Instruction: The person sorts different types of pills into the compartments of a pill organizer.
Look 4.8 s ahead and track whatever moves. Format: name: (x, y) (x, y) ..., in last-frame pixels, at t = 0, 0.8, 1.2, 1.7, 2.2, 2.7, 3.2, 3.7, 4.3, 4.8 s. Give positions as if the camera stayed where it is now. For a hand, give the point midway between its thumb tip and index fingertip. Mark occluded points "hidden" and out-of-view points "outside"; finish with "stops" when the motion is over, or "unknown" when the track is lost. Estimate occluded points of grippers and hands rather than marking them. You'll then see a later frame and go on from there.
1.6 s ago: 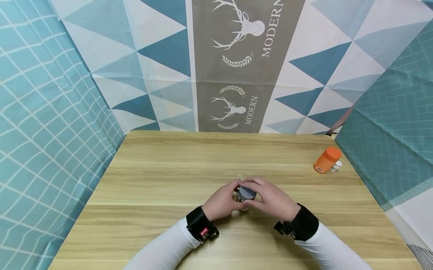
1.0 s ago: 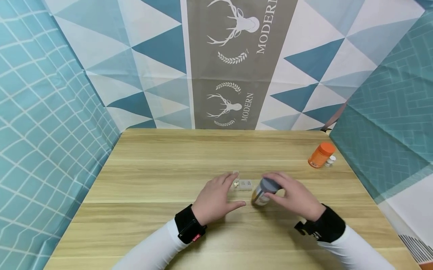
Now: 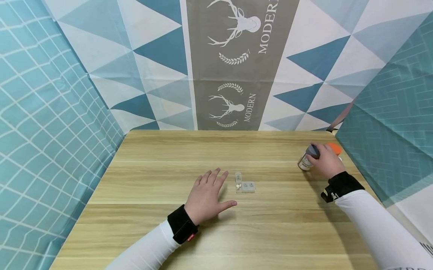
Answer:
left hand: (228, 188) (230, 181) (233, 176) (238, 182) (238, 187) stops
right hand: (308, 151) (260, 175) (241, 186) (240, 187) (240, 187) (240, 187) (240, 187) (240, 185) (244, 179) (245, 178)

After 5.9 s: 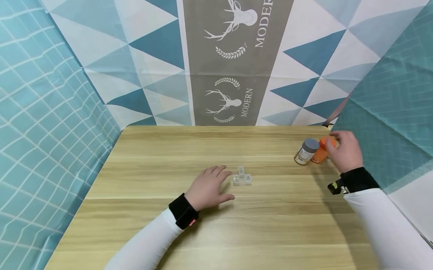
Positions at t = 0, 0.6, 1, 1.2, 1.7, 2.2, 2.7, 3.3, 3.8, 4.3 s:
orange pill bottle: (320, 154) (319, 155) (320, 159) (323, 164) (269, 185) (241, 193) stops
orange bottle cap: (327, 143) (326, 144) (328, 149) (334, 155) (277, 174) (243, 183) stops
left hand: (229, 186) (216, 188) (214, 188) (209, 188) (219, 188) (239, 186) (240, 186) (244, 192) stops
right hand: (326, 138) (323, 142) (326, 146) (332, 153) (271, 174) (236, 183) stops

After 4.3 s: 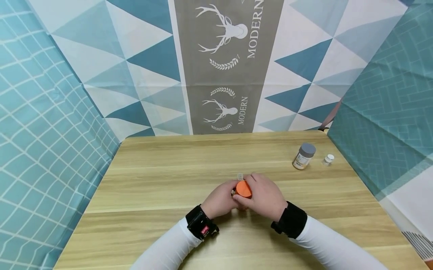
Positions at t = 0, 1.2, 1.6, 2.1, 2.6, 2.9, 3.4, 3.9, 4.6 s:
orange bottle cap: (244, 189) (244, 191) (245, 189) (245, 190) (245, 188) (246, 189) (246, 190) (245, 189) (260, 173)
right hand: (235, 191) (238, 191) (237, 192) (237, 189) (237, 192) (239, 192) (236, 191) (236, 191) (252, 174)

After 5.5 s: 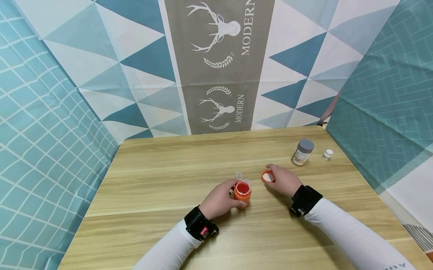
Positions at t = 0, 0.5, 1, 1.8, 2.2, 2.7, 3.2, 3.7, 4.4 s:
orange pill bottle: (242, 195) (240, 195) (229, 182) (229, 182) (230, 181) (232, 180) (235, 179) stops
left hand: (242, 195) (241, 195) (230, 183) (229, 183) (229, 182) (231, 181) stops
right hand: (263, 176) (256, 174) (240, 185) stops

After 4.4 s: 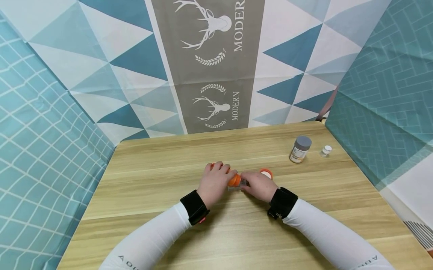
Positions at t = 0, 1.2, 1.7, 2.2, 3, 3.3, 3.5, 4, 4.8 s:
orange pill bottle: (231, 178) (231, 178) (231, 178) (231, 178) (228, 178) (227, 179) (227, 178) (231, 188) (234, 190)
left hand: (226, 179) (226, 178) (227, 178) (227, 179) (223, 177) (223, 179) (226, 180) (229, 188) (234, 190)
right hand: (237, 187) (237, 188) (237, 188) (237, 188) (237, 188) (237, 187) (237, 186) (251, 173) (256, 180)

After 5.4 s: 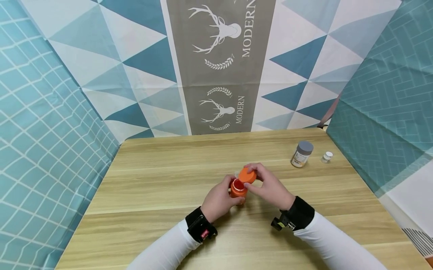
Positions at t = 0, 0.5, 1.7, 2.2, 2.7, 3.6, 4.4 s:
orange bottle cap: (248, 175) (240, 182) stops
right hand: (242, 181) (236, 191) (229, 185) (230, 187) (227, 182) (234, 187) (235, 190)

